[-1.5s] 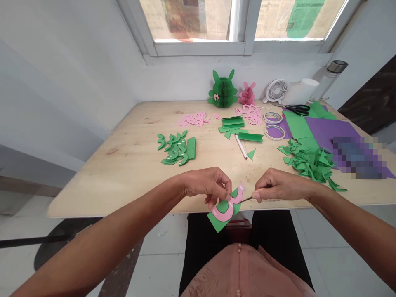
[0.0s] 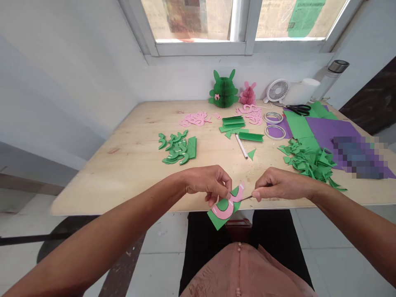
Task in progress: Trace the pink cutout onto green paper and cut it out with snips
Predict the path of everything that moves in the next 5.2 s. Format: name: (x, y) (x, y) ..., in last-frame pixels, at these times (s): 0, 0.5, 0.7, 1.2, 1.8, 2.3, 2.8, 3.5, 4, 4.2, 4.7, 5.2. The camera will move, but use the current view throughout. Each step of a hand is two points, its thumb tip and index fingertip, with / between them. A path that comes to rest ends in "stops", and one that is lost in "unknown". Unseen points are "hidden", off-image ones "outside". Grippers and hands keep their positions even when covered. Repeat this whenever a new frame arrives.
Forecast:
green paper with pink cutout template: (225, 208) (225, 207) (225, 207) (225, 208) (225, 203) (236, 199) (232, 209) (232, 209) (233, 210) (233, 210) (234, 214) (233, 216)
small blue-handled snips: (249, 197) (250, 196) (250, 197) (250, 197) (257, 193) (255, 191) (257, 190) (258, 194) (255, 198) (254, 199) (256, 201) (258, 204)
left hand: (234, 202)/(226, 200) (234, 200)/(227, 198) (233, 200)/(227, 199) (234, 202)/(227, 200) (232, 196)/(224, 196) (237, 189)/(226, 194) (239, 202)/(231, 204) (238, 202)/(230, 201) (240, 202)/(232, 201) (239, 203)/(232, 201) (239, 206)/(232, 203) (240, 207)/(231, 203)
right hand: (252, 196)/(264, 206) (252, 195)/(274, 199) (252, 195)/(275, 198) (252, 196)/(275, 195) (259, 195)/(275, 202) (260, 192)/(253, 205) (259, 193)/(276, 201) (261, 196)/(285, 198) (257, 200)/(271, 210) (257, 200)/(265, 210) (260, 201)/(262, 214) (262, 204)/(266, 215)

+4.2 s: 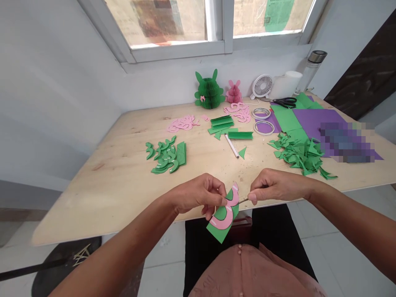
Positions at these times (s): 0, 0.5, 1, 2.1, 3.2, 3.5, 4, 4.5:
small blue-handled snips: (246, 200) (248, 202) (250, 205) (258, 206) (253, 207) stops
right hand: (247, 201)/(258, 210) (251, 202)/(255, 214) (254, 205)/(259, 215) (257, 210)/(276, 219) (254, 209)/(279, 210) (254, 209)/(274, 215) (254, 209)/(268, 217) (255, 209)/(269, 218)

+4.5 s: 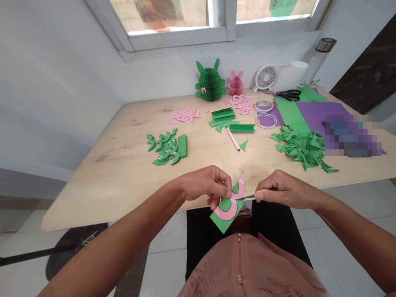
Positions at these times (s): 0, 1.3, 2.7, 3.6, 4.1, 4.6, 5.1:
right hand: (255, 200)/(268, 208) (254, 199)/(277, 198) (253, 199)/(259, 214) (254, 201)/(261, 214) (253, 199)/(258, 212) stops

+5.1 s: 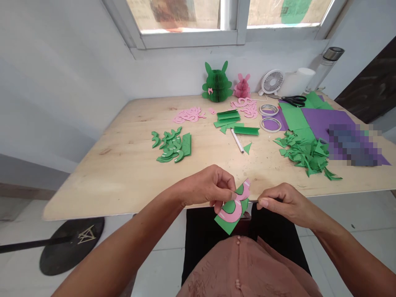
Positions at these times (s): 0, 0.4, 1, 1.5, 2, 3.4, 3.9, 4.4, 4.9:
green paper with pink cutout template: (232, 209) (230, 208) (233, 197) (233, 194) (239, 198) (239, 200) stops
small blue-handled snips: (254, 201) (254, 201) (251, 190) (261, 178) (250, 178) (245, 181) stops
small green paper offcut: hidden hidden hidden (249, 183) hidden (265, 180) stops
left hand: (238, 200)/(233, 204) (236, 199)/(230, 202) (236, 190)/(230, 194) (237, 187)/(226, 191) (241, 189)/(231, 193) (235, 177)/(232, 183) stops
right hand: (258, 201)/(260, 216) (257, 201)/(261, 216) (240, 198)/(243, 195) (251, 181)/(252, 187) (240, 180)/(237, 186) (235, 186)/(243, 197) (238, 184)/(239, 194) (238, 184)/(242, 196) (238, 184)/(242, 196)

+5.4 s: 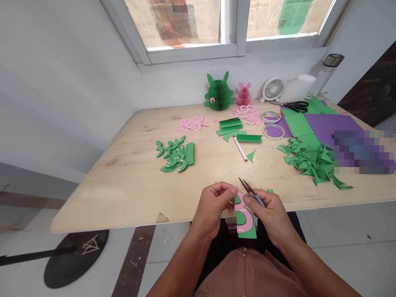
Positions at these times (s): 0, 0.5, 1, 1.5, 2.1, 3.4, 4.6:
small blue-handled snips: (252, 193) (252, 193) (252, 194) (252, 194) (252, 195) (251, 191) (251, 206)
left hand: (241, 189)/(237, 194) (241, 189)/(238, 195) (241, 189)/(238, 196) (241, 190)/(237, 197) (240, 190)/(236, 197) (241, 199)/(234, 205) (242, 197)/(235, 202)
right hand: (243, 196)/(248, 209) (242, 196)/(248, 209) (243, 197)/(248, 210) (243, 198)/(249, 210) (241, 200)/(243, 209) (252, 195)/(245, 203) (254, 208)/(253, 226)

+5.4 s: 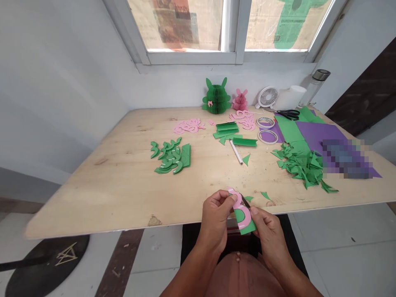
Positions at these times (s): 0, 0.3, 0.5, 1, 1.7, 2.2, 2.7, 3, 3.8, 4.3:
green paper with pink cutout template: (242, 212) (243, 213) (245, 214) (249, 213) (250, 213) (250, 214) (251, 214) (250, 213) (244, 210) (244, 210)
right hand: (251, 208)/(246, 226) (252, 207)/(247, 224) (251, 209)/(243, 219) (246, 217)/(239, 208) (245, 215)/(240, 208) (245, 215)/(240, 208) (246, 215)/(239, 208) (249, 213)/(241, 213) (253, 209)/(251, 228) (253, 208)/(253, 227)

